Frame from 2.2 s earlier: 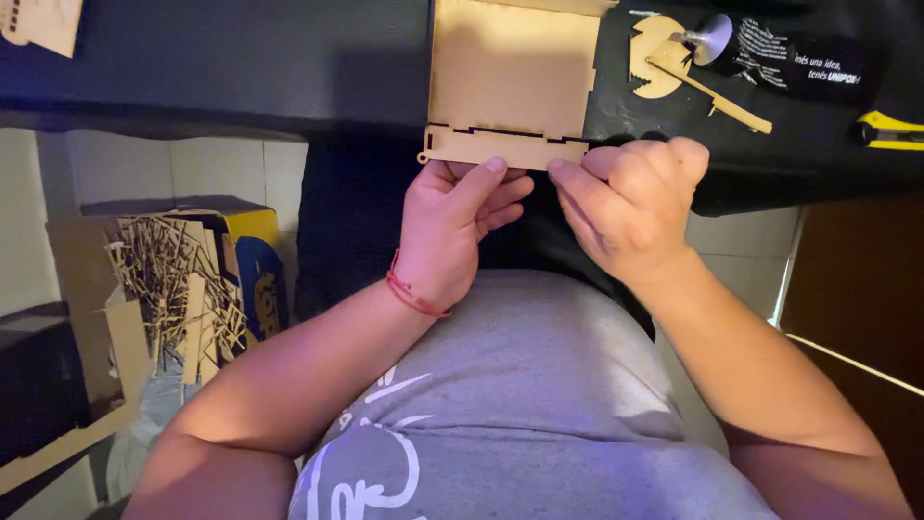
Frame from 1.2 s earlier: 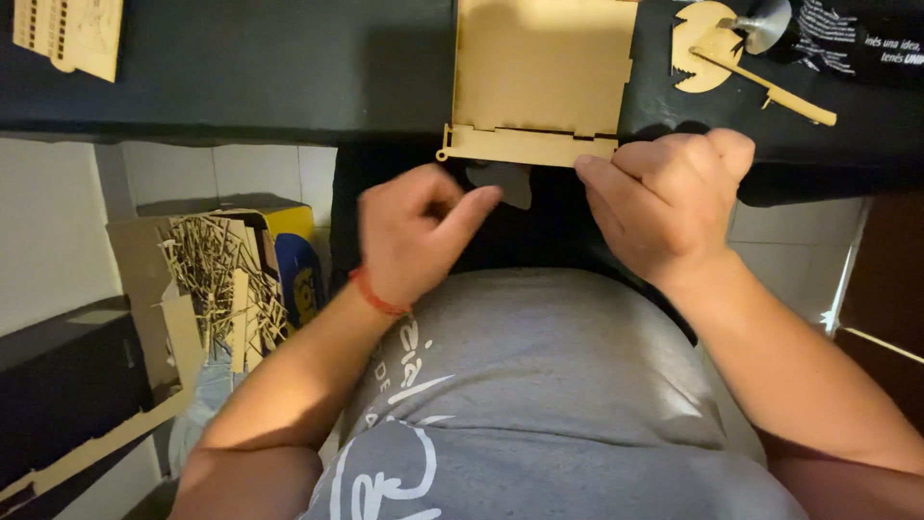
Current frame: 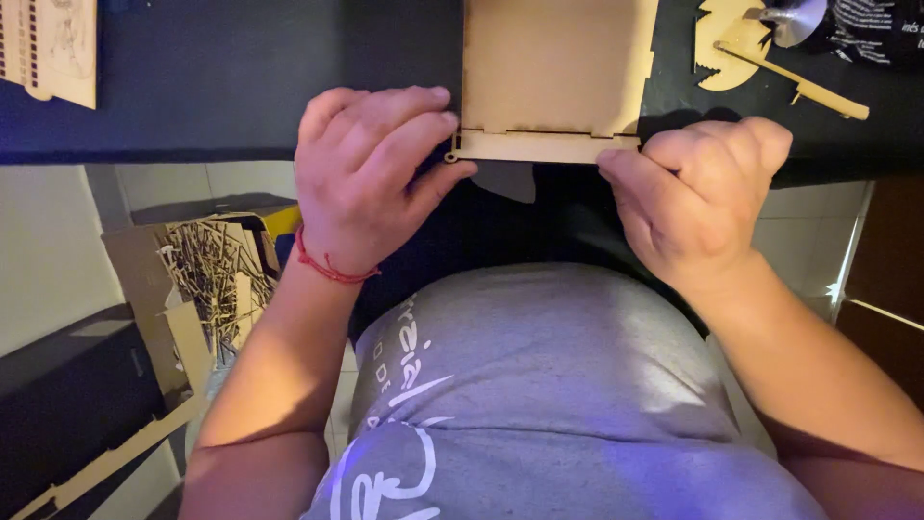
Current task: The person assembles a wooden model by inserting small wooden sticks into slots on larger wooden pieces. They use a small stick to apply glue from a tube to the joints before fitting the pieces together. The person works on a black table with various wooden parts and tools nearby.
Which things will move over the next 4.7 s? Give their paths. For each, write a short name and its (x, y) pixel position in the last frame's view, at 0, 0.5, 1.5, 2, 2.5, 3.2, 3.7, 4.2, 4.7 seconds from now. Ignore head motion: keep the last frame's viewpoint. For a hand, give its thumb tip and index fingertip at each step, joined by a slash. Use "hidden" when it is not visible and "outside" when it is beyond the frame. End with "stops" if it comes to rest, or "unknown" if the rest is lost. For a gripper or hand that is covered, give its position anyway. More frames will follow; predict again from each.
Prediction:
shallow wooden box: (556, 62) (558, 54) (557, 47) (561, 52) (555, 55) (591, 44) (587, 42) (577, 41) (569, 52)
long wooden side panel with ring: (546, 147) (537, 134) (503, 131) (506, 134) (509, 132) (590, 126) (579, 128) (566, 129) (561, 140)
left hand: (474, 155)/(453, 130) (477, 123)/(456, 125) (461, 136)/(477, 89) (458, 113)/(479, 85) (481, 148)/(485, 94) (588, 127)/(552, 112) (576, 126)/(555, 109) (563, 125)/(547, 118) (535, 142)/(529, 143)
right hand: (634, 144)/(608, 154) (612, 120)/(616, 130) (529, 94)/(545, 153) (514, 121)/(521, 138) (510, 121)/(558, 144) (658, 131)/(675, 134) (646, 123)/(670, 162) (647, 131)/(655, 151) (629, 167)/(670, 107)

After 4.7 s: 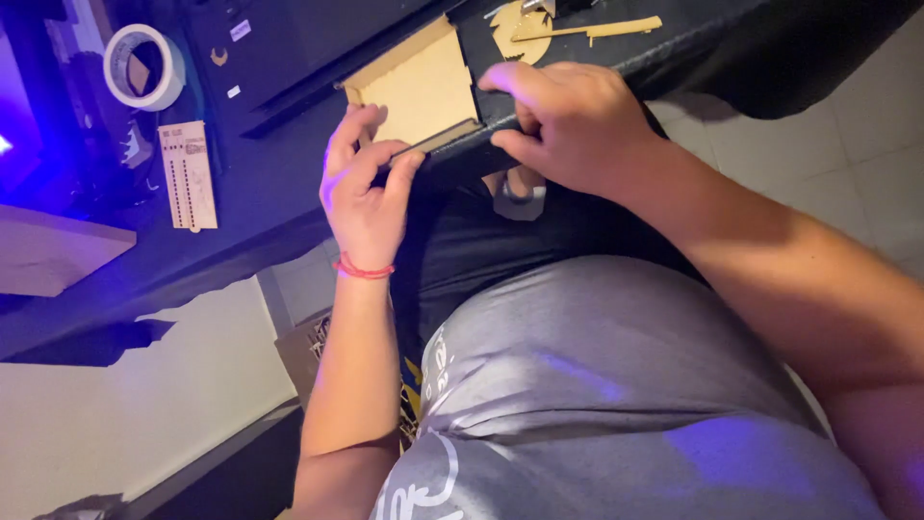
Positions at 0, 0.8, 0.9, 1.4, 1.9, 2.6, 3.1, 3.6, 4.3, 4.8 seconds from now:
shallow wooden box: (413, 91) (444, 214) (447, 223) (452, 229) (455, 236) (481, 251) (482, 238) (371, 144) (372, 119) (372, 119)
long wooden side panel with ring: (432, 143) (378, 230) (382, 240) (390, 246) (394, 253) (470, 259) (454, 256) (425, 191) (398, 163) (398, 163)
left hand: (413, 151)/(409, 153) (366, 297)/(331, 212) (373, 296)/(334, 219) (392, 289)/(340, 234) (404, 303)/(340, 244) (420, 311)/(360, 237) (431, 293)/(382, 213) (382, 221)/(387, 211) (369, 180)/(375, 169) (384, 215)/(393, 209)
right hand: (504, 142)/(490, 90) (404, 271)/(475, 113) (398, 286)/(473, 123) (427, 271)/(476, 132) (437, 272)/(480, 132) (462, 229)/(445, 179) (447, 250)/(442, 164) (464, 162)/(467, 98) outside unknown

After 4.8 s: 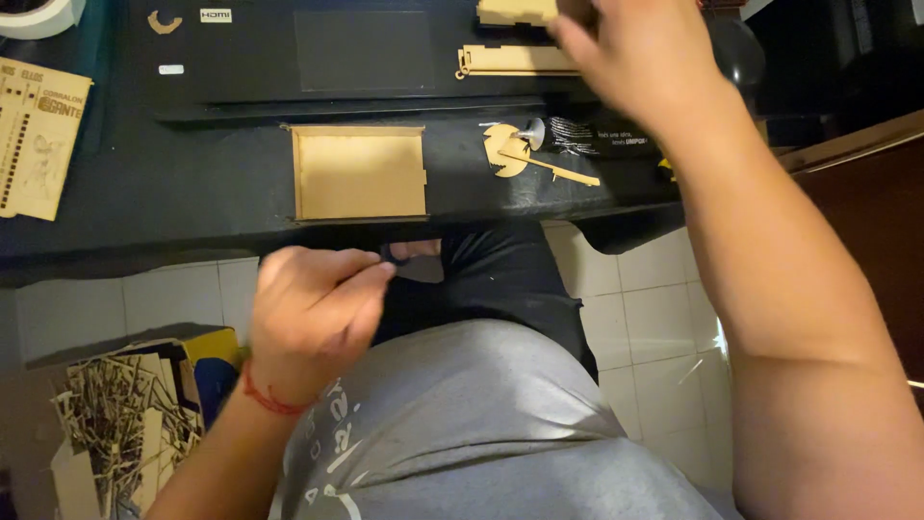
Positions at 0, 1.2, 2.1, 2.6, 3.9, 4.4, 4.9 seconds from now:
short notched wooden panel: hidden (427, 238) (529, 211) (532, 214) (525, 212) (534, 195) (554, 214)
thin wooden glue applicator stick: (552, 168) (540, 163) (536, 173) (546, 165) (545, 159) (636, 148) (613, 207)
left hand: (379, 276)/(390, 273) (426, 254)/(431, 233) (502, 242)/(507, 228) (503, 246)/(506, 232) (502, 242)/(499, 231) (513, 221)/(522, 211) (536, 242)/(539, 242)

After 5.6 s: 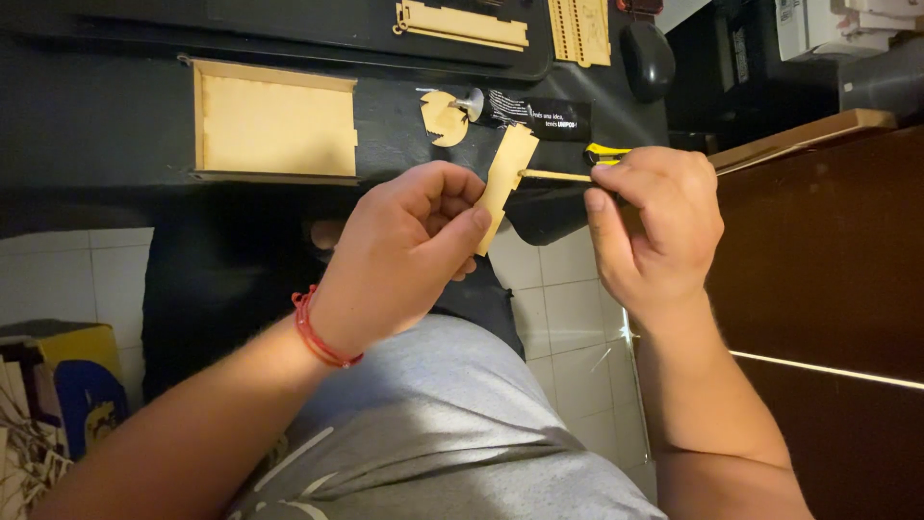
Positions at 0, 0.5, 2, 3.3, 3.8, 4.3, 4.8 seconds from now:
short notched wooden panel: (502, 186) (510, 192) (505, 193) (510, 193) (513, 198) (516, 201) (520, 201)
thin wooden glue applicator stick: (567, 176) (582, 173) (567, 200) (585, 178) (586, 184) (596, 191) (593, 186)
left hand: (484, 212)/(487, 215) (488, 221)/(494, 223) (485, 223)/(490, 223) (487, 226)/(483, 227) (484, 228)/(484, 226) (490, 232)/(490, 230) (498, 230)/(493, 232)
right hand: (597, 183)/(599, 178) (614, 174)/(609, 171) (603, 198)/(604, 201) (627, 180)/(616, 181) (619, 177)/(612, 188) (636, 184)/(627, 189) (627, 185)/(618, 189)

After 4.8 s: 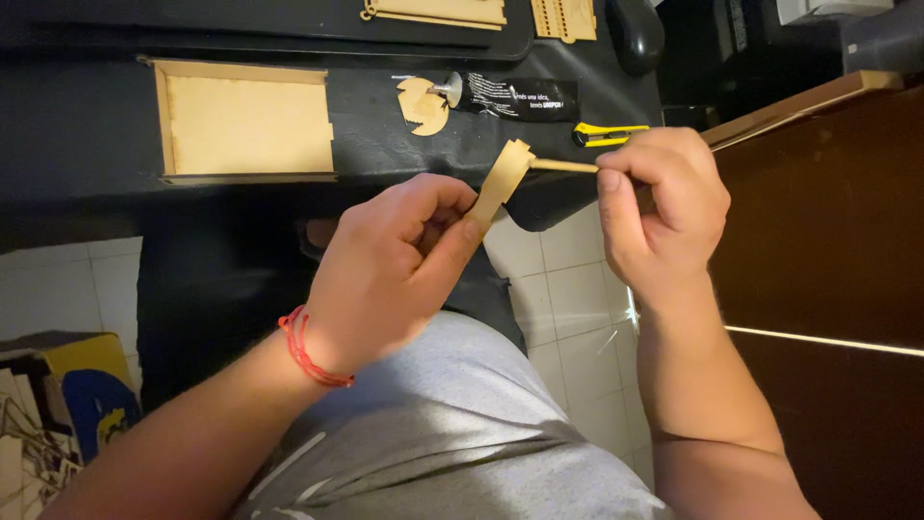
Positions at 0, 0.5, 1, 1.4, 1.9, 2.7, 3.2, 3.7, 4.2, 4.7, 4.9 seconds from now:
short notched wooden panel: (498, 188) (498, 189) (500, 196) (503, 198) (429, 202) (447, 181) (446, 179) (446, 178) (445, 177) (433, 170) (438, 150)
thin wooden glue applicator stick: (576, 168) (556, 194) (572, 186) (575, 192) (522, 149) (455, 114) (444, 109) (441, 117) (449, 123) (518, 120) (510, 181)
left hand: (476, 220)/(472, 222) (476, 221)/(475, 223) (476, 226)/(480, 230) (477, 227)/(480, 227) (413, 220)/(419, 210) (424, 202)/(413, 198) (424, 202)/(412, 196) (423, 201)/(411, 195) (422, 199)/(412, 195) (427, 191)/(426, 188) (434, 167)/(436, 167)
right hand: (611, 164)/(602, 169) (592, 183)/(583, 189) (603, 182)/(596, 188) (604, 188)/(596, 193) (525, 183)/(516, 160) (481, 130)/(474, 125) (484, 146)/(454, 118) (491, 147)/(456, 119) (474, 133)/(463, 135) (529, 143)/(524, 133) (530, 191)/(520, 181)

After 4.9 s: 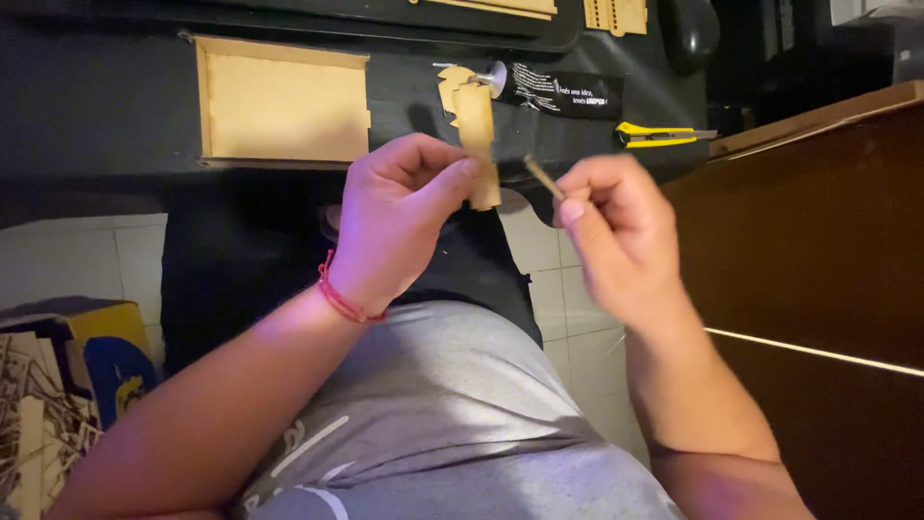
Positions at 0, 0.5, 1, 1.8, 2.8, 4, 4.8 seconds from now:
short notched wooden panel: (478, 147) (495, 143) (491, 143) (497, 148) (528, 171) (541, 180) (547, 202)
thin wooden glue applicator stick: (550, 183) (543, 181) (542, 177) (554, 203) (589, 210) (585, 252) (566, 279)
left hand: (472, 165)/(475, 165) (504, 166)/(501, 182) (501, 168)/(494, 184) (497, 171)/(497, 187) (519, 194)/(514, 212) (527, 205)/(521, 217) (534, 224)/(539, 230)
right hand: (570, 196)/(560, 185) (559, 203)/(542, 205) (554, 196)/(547, 193) (577, 194)/(571, 185) (633, 191)/(616, 196) (614, 251)/(603, 255) (593, 270)/(574, 270)

